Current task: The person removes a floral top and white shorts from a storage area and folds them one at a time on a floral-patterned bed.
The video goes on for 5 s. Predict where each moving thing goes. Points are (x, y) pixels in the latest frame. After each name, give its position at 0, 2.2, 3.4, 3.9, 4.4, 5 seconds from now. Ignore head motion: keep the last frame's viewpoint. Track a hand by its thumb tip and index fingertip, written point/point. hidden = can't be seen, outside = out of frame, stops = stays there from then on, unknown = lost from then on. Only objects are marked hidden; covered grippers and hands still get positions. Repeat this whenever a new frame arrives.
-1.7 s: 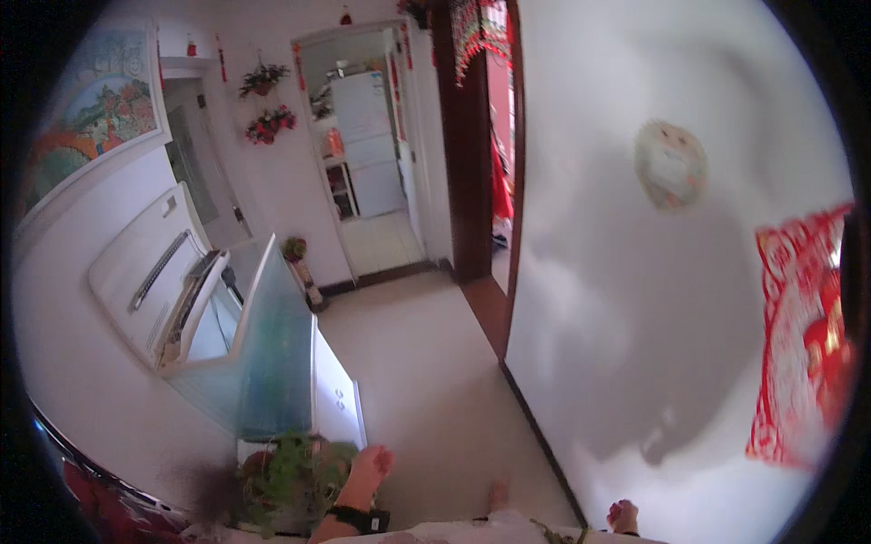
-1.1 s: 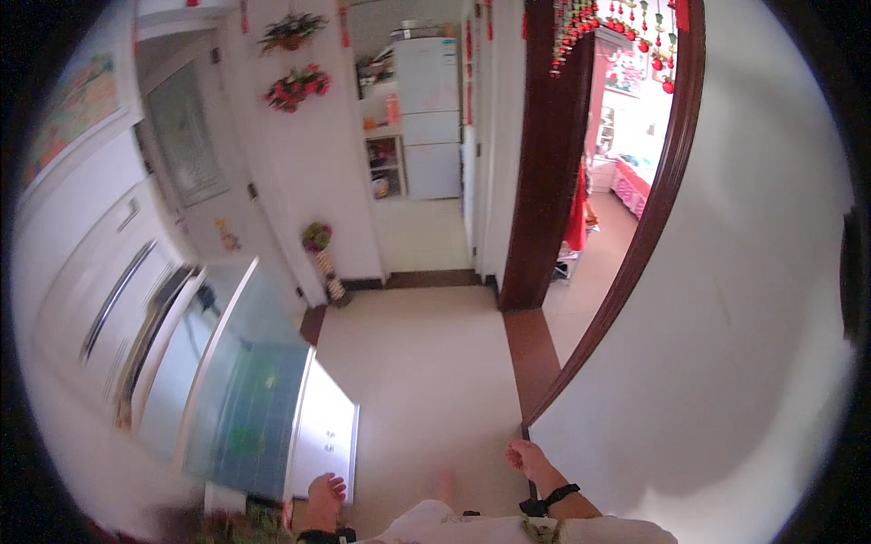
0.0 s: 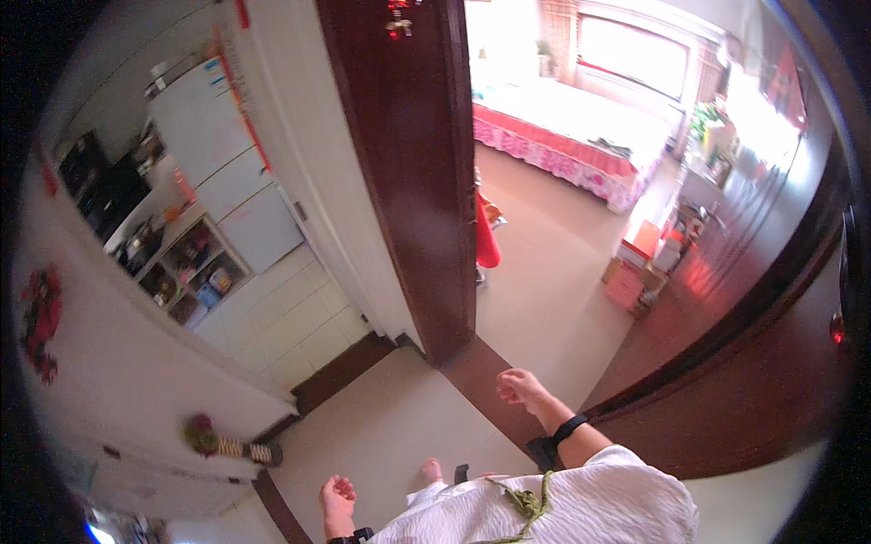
red and white tote bag with yellow handles: hidden hidden (411, 188) (417, 186) (454, 158) (458, 134)
left hand: (328, 477)/(335, 476) (551, 50)/(544, 41) (434, 178)/(428, 185) (439, 199)/(435, 203) (436, 189)/(434, 192) (466, 128)/(460, 140)
right hand: (503, 376)/(499, 379) (606, 70)/(606, 67) (437, 182)/(426, 185) (421, 181)/(416, 178) (459, 148)/(454, 148) (466, 127)/(458, 132)

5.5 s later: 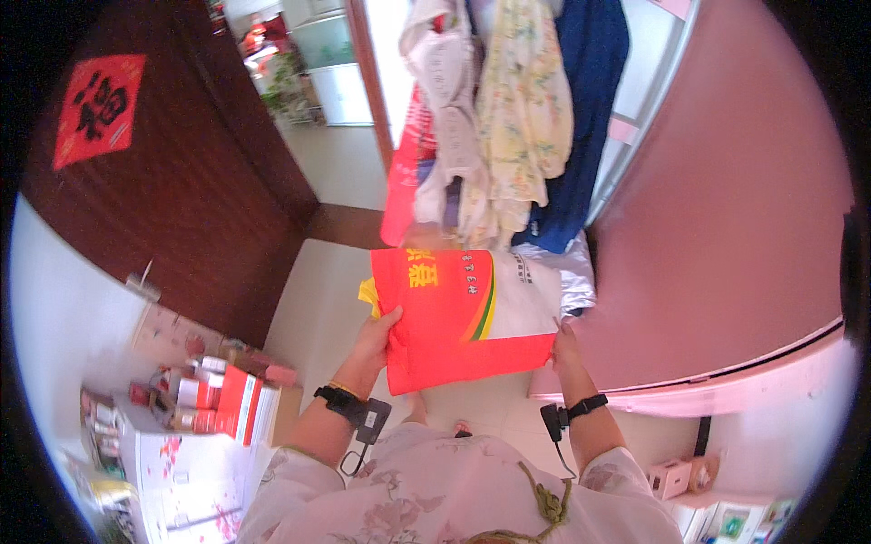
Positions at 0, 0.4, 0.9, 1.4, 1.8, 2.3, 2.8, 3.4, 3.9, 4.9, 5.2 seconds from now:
red and white tote bag with yellow handles: (465, 316) (366, 371) (377, 395) (347, 433) (332, 439) (333, 426) (339, 429) (358, 417) (362, 419) (228, 389) (210, 411)
left hand: (401, 307)/(406, 301) (352, 344)/(353, 336) (310, 429)/(296, 412) (316, 429)/(324, 423) (297, 422)/(299, 414) (270, 395)/(274, 384) (276, 392)/(278, 388) (263, 388)/(265, 380) (286, 415)/(288, 402) (206, 422)/(206, 419) (227, 462)/(229, 463)
right hand: (552, 323)/(555, 319) (397, 398)/(392, 363) (461, 299)/(458, 295) (411, 379)/(416, 359) (374, 450)/(367, 437) (360, 477)/(350, 468) (397, 421)/(394, 400) (383, 430)/(381, 405) (381, 380)/(391, 353) (274, 387)/(270, 384) (216, 360)/(215, 361)

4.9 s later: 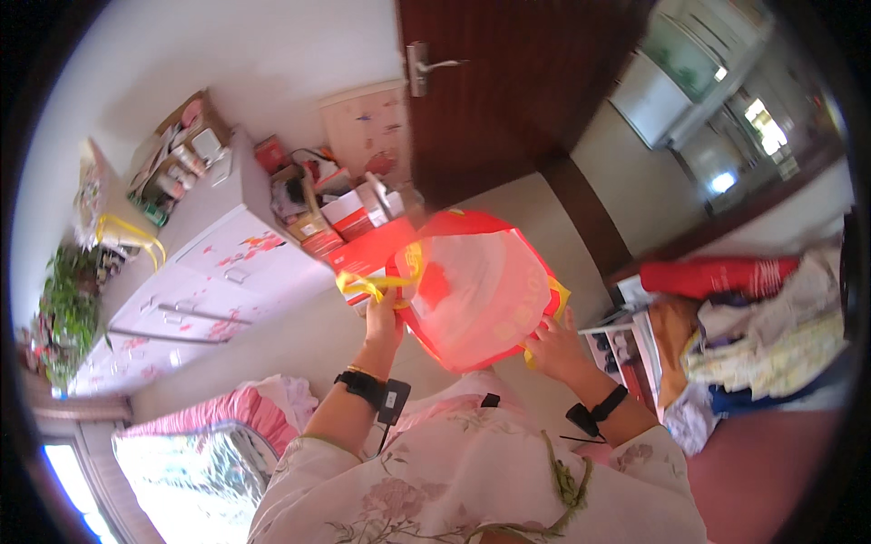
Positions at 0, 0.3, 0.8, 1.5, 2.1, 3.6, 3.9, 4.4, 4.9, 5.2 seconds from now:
red and white tote bag with yellow handles: (472, 290) (396, 273) (358, 240) (363, 250) (375, 252) (363, 254) (362, 227) (368, 248) (371, 256) (355, 243)
left hand: (390, 286)/(392, 282) (361, 339)/(359, 339) (409, 310)/(404, 304) (306, 265)/(307, 254) (396, 265)/(401, 256) (399, 261)/(402, 262) (331, 235)/(334, 226) (314, 272)/(313, 262) (415, 292)/(410, 294) (441, 253)/(430, 241)
right hand: (536, 343)/(530, 334) (464, 235)/(458, 232) (399, 215)/(384, 205) (423, 219)/(412, 208) (433, 240)/(442, 220) (417, 226)/(418, 220) (406, 210)/(416, 204) (426, 223)/(428, 222) (355, 222)/(357, 226) (321, 259)/(322, 261)

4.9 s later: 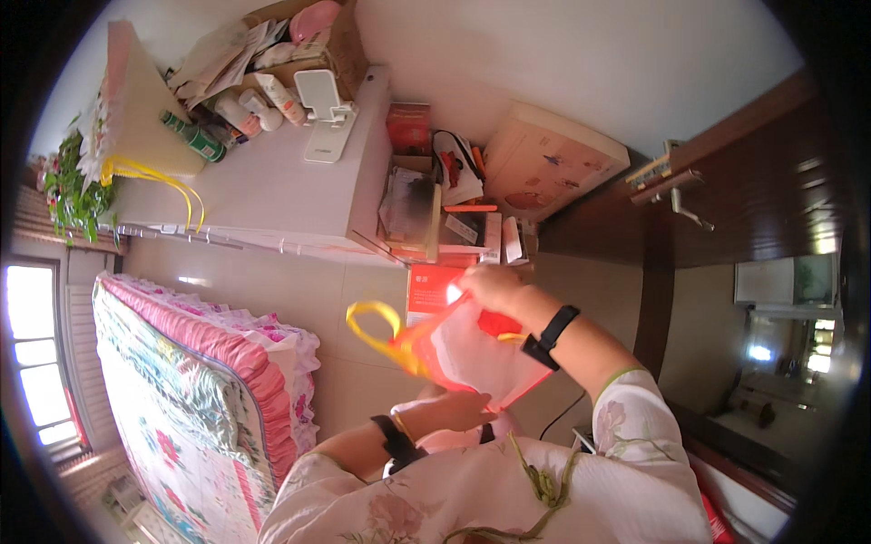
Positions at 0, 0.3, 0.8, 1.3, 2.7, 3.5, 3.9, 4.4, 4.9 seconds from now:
red and white tote bag with yellow handles: (470, 351) (461, 320) (465, 313) (484, 335) stops
left hand: (491, 418)/(484, 404) (535, 381)/(532, 354) (514, 382)/(520, 363) (490, 322)/(495, 314) (690, 473)/(693, 470) outside unknown
right hand: (471, 290)/(469, 292) (412, 317)/(411, 317) (563, 314)/(558, 303) (584, 438)/(587, 428) unknown

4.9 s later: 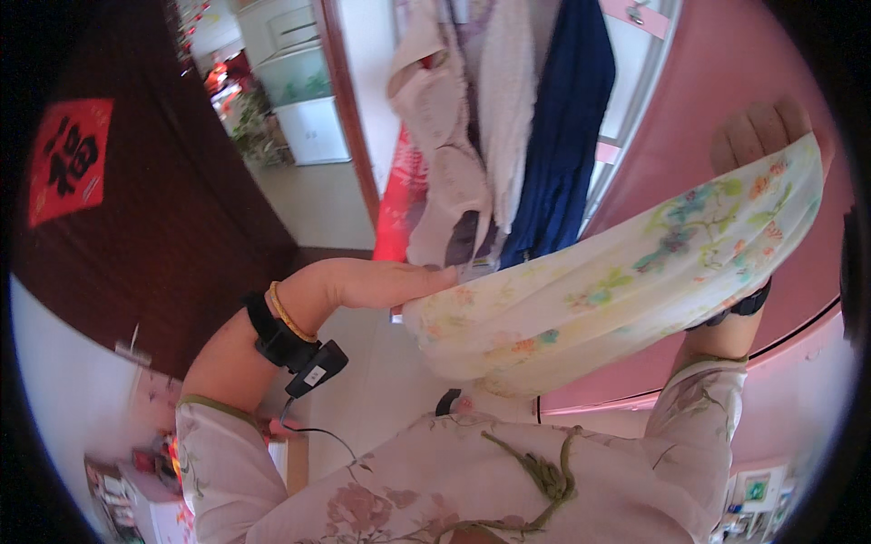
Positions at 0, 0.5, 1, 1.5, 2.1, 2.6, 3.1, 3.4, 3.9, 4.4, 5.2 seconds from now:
pale yellow floral top: (606, 286) (293, 393) (249, 410) (251, 439) (275, 439) (331, 456) (382, 468) (429, 463) (437, 478) (381, 450) (290, 406)
left hand: (454, 276)/(450, 313) (178, 387)/(178, 387) (154, 425)/(148, 417) (188, 436)/(172, 415) (198, 442)/(196, 426) (249, 422)/(268, 426) (321, 468)/(333, 474) (405, 514)/(407, 523) (393, 503)/(389, 498) (324, 418)/(331, 401) (194, 371)/(189, 362)

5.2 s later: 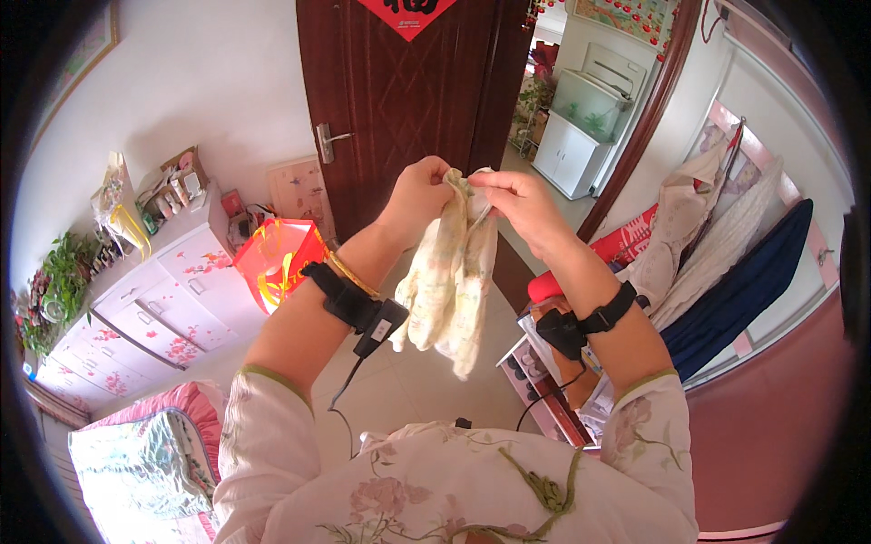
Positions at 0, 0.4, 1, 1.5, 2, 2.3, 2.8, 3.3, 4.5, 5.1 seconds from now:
pale yellow floral top: (449, 279) (451, 288) (473, 304) (472, 292) (465, 290) (464, 293) (477, 321) (465, 312) (486, 274) (479, 268)
left hand: (451, 186)/(449, 180) (450, 196)/(455, 190) (484, 220)/(483, 214) (471, 212)/(467, 206) (495, 229)/(494, 221) (470, 222)/(487, 214) (463, 283)/(487, 248) (473, 274)/(490, 242) (449, 156)/(434, 164) (465, 163)/(473, 172)
right hand: (487, 185)/(474, 181) (485, 205)/(485, 196) (502, 198)/(497, 213) (510, 206)/(507, 217) (519, 202)/(511, 189) (487, 277)/(483, 273) (497, 270)/(496, 266) (504, 254)/(508, 252) (582, 196)/(586, 202) (532, 197)/(523, 193)

